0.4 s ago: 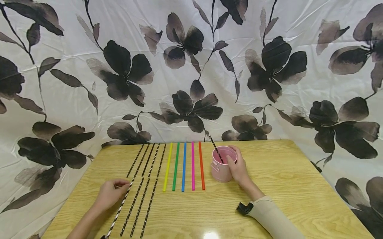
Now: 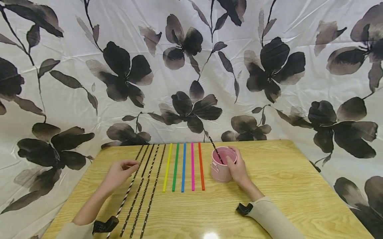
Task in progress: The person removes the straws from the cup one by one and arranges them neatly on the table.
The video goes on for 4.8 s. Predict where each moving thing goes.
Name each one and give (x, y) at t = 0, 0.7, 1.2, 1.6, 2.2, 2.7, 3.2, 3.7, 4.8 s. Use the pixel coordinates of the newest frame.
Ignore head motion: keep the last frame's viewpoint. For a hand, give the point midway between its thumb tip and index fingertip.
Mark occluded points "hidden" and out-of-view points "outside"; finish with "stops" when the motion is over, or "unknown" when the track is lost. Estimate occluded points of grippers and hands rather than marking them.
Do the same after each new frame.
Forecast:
black straw with small light pattern: (215, 149) (215, 149) (215, 149) (215, 149) (217, 150) (211, 144) (173, 127) (144, 143) (112, 193)
left hand: (135, 164) (180, 148) (198, 150) (208, 149) (210, 147) (200, 136) (165, 119) (138, 128) (116, 174)

